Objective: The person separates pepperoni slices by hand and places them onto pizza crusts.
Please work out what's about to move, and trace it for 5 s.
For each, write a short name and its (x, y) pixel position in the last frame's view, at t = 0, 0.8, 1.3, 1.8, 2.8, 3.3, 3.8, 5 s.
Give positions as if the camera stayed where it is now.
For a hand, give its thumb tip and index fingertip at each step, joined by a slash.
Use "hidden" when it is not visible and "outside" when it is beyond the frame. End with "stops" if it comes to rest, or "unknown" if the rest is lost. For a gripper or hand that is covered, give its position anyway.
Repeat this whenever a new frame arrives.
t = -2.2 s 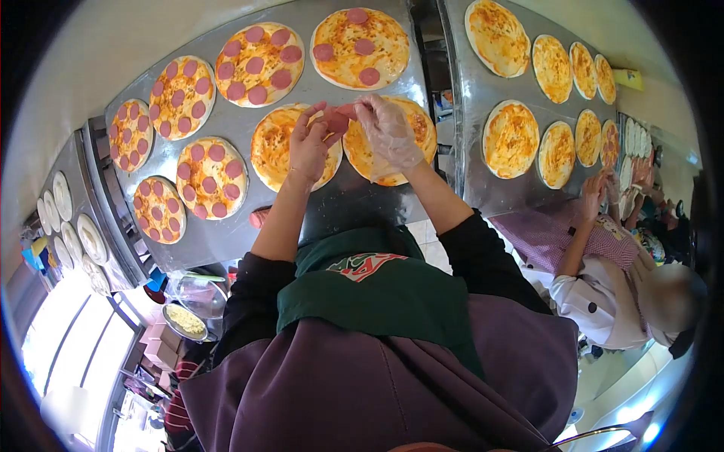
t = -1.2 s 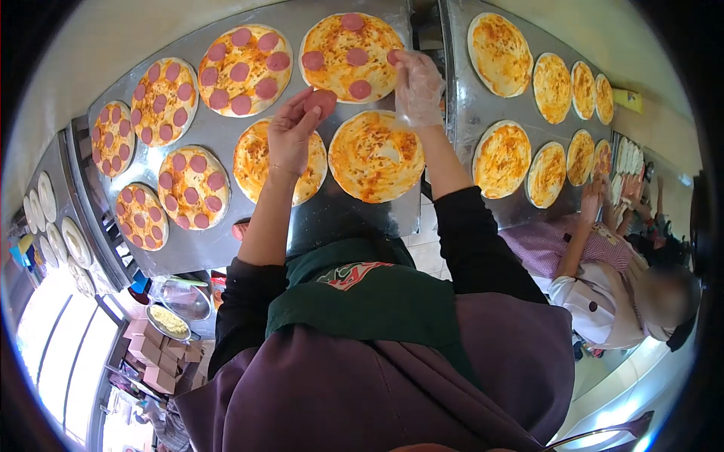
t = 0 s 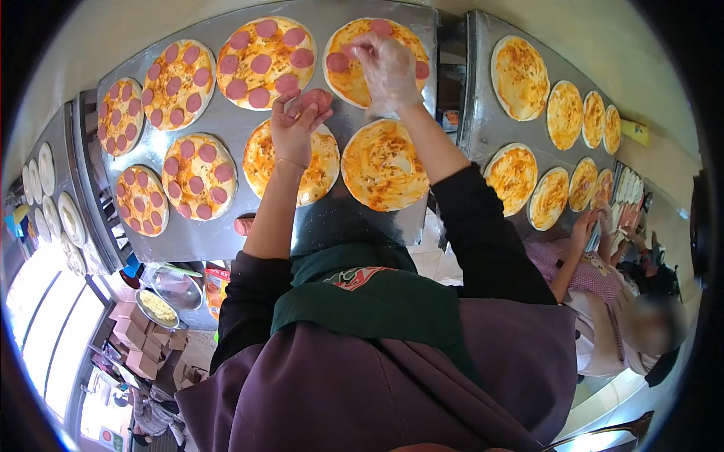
small bunch of pepperoni slices: (316, 102) (330, 95) (349, 95) (349, 95) (353, 95) (345, 107) (376, 109) (378, 107)
pepperoni slice: hidden hidden hidden hidden hidden hidden (330, 105) (352, 91)
left hand: (312, 103)/(306, 92) (330, 99)/(318, 90) (347, 101)/(344, 91) (346, 96)/(339, 84) (346, 102)/(344, 91) (338, 113)/(340, 102) (322, 107)/(322, 99) (356, 106)/(363, 102)
right hand: (355, 49)/(355, 47) (338, 80)/(335, 65) (364, 95)/(362, 85) (413, 47)/(417, 44) (361, 103)/(356, 96) (355, 106)/(350, 106) (384, 109)/(383, 106) (391, 108)/(390, 106)

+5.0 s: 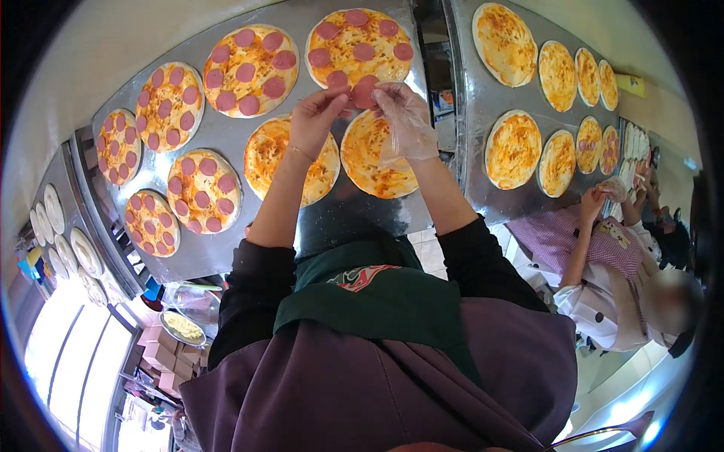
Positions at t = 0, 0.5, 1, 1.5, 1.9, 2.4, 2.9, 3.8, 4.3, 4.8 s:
small bunch of pepperoni slices: (364, 93) (347, 101) (352, 108) hidden hidden hidden hidden hidden hidden hidden
pepperoni slice: hidden hidden hidden (408, 82) (393, 73) stops
pepperoni slice: hidden hidden hidden (328, 107) (320, 117) (285, 167) stops
left hand: (343, 96)/(349, 91) (347, 112)/(346, 97) (347, 111)/(350, 101) (324, 108)/(329, 100) (316, 122)/(321, 114) (275, 166)/(273, 160) (237, 195)/(233, 187) (261, 247)/(252, 235) (261, 246)/(251, 235) (257, 248)/(237, 232)
right hand: (377, 91)/(377, 90) (357, 100)/(351, 99) (358, 101)/(354, 102) (403, 78)/(403, 75) (409, 88)/(405, 75) (390, 103)/(382, 91) (326, 156)/(313, 150) (268, 245)/(266, 230) (267, 244)/(268, 230) (275, 242)/(277, 225)

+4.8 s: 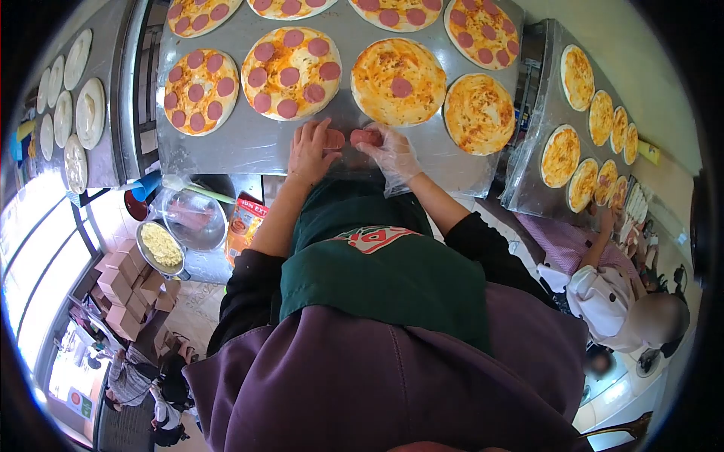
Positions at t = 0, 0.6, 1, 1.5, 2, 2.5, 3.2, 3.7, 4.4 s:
stack of pepperoni slices: (365, 138) (372, 114) (388, 101) (396, 96) (400, 99) (402, 102) (400, 100) (395, 105) (375, 107)
left hand: (333, 148)/(327, 117) (370, 117)/(370, 99) (387, 110)/(386, 90) (397, 102)/(398, 84) (402, 115)/(401, 87) (401, 115)/(404, 88) (394, 112)/(398, 88) (389, 117)/(395, 86) (374, 114)/(378, 95)
right hand: (360, 146)/(368, 131) (388, 125)/(389, 111) (401, 108)/(402, 90) (411, 95)/(415, 88) (413, 100)/(416, 91) (407, 104)/(408, 94) (401, 102)/(402, 92) (395, 107)/(390, 102) (402, 108)/(398, 104)

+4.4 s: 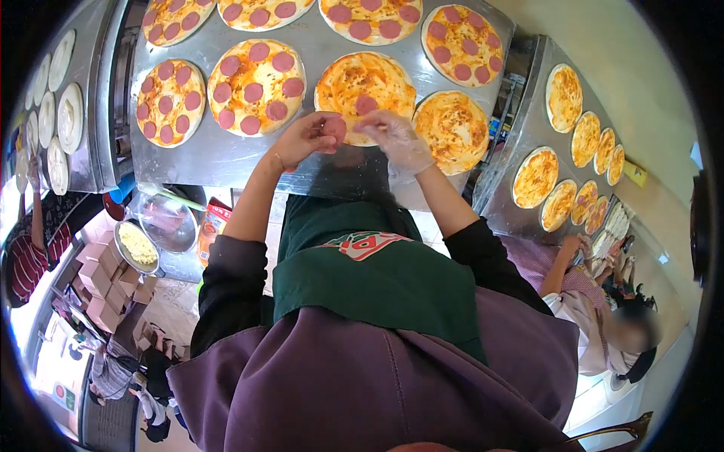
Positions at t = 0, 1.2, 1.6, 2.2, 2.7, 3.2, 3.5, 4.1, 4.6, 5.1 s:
stack of pepperoni slices: (334, 129) (328, 119) (313, 146) (270, 164) (305, 156) (385, 186) (410, 190) (434, 196) (414, 195) (393, 195)
left hand: (332, 137)/(339, 116) (338, 131)/(325, 107) (328, 154)/(314, 138) (276, 177)/(258, 153) (301, 169)/(303, 149) (376, 178)/(387, 175) (403, 183)/(410, 183) (426, 183)/(435, 172) (406, 209)/(422, 177) (387, 206)/(402, 178)
right hand: (359, 133)/(357, 128) (370, 80)/(362, 66) (316, 145)/(312, 136) (271, 160)/(274, 155) (309, 174)/(313, 150) (389, 206)/(397, 186) (415, 210)/(417, 193) (427, 223)/(441, 208) (421, 207)/(432, 195) (409, 208)/(415, 198)

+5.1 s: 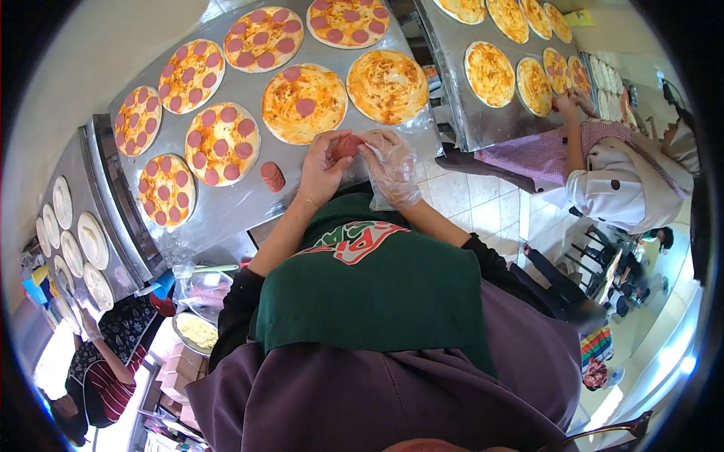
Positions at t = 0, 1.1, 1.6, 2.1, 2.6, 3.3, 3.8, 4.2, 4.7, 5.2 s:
stack of pepperoni slices: (346, 146) (324, 155) (322, 148) (320, 160) (323, 149) (298, 158) (288, 167) (290, 162) (292, 159) (276, 155)
pepperoni slice: hidden hidden hidden (327, 138) (330, 127) (340, 105) (309, 126) (309, 127) (310, 130) hidden
pepperoni slice: hidden hidden hidden hidden hidden (297, 139) (286, 148) (290, 143) (293, 141) (285, 124)
left hand: (351, 160)/(346, 130) (328, 168)/(327, 142) (322, 157)/(322, 136) (314, 144)/(324, 142) (317, 131)/(324, 130) (288, 143)/(293, 142) (277, 152)/(281, 153) (280, 147)/(285, 147) (282, 144)/(287, 144) (277, 150)/(271, 142)
right hand: (364, 147)/(361, 135) (332, 160)/(335, 147) (337, 148)/(332, 136) (333, 137)/(330, 126) (335, 126)/(336, 110) (343, 103)/(339, 103) (313, 128)/(313, 120) (323, 139)/(312, 133) (314, 138)/(308, 136) (289, 121)/(287, 119)

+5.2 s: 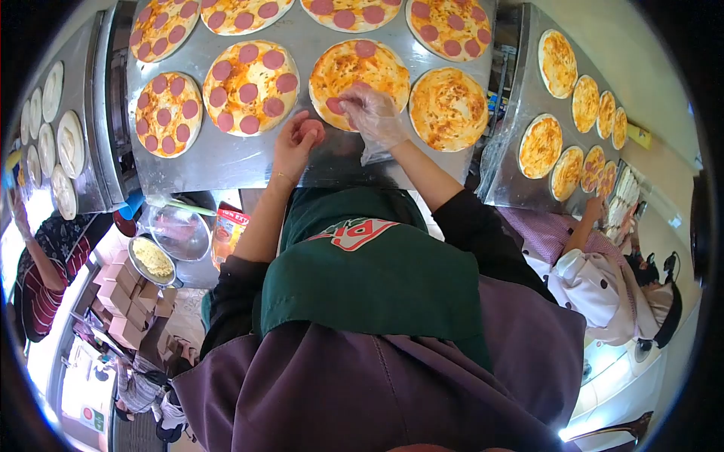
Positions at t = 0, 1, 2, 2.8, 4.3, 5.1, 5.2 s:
stack of pepperoni slices: (311, 132) (310, 128) (339, 124) (347, 125) (288, 142) (331, 146) (332, 148)
pepperoni slice: (336, 105) (322, 83) stops
left hand: (314, 129)/(310, 114) (317, 135)/(306, 116) (341, 134)/(334, 114) (343, 135)/(338, 116) (284, 156)/(282, 139) (320, 148)/(329, 130) (322, 149)/(331, 130)
right hand: (343, 105)/(340, 101) (319, 131)/(315, 118) (353, 128)/(352, 113) (357, 133)/(359, 117) (345, 159)/(346, 144) (351, 146)/(344, 141) (354, 147)/(345, 142)

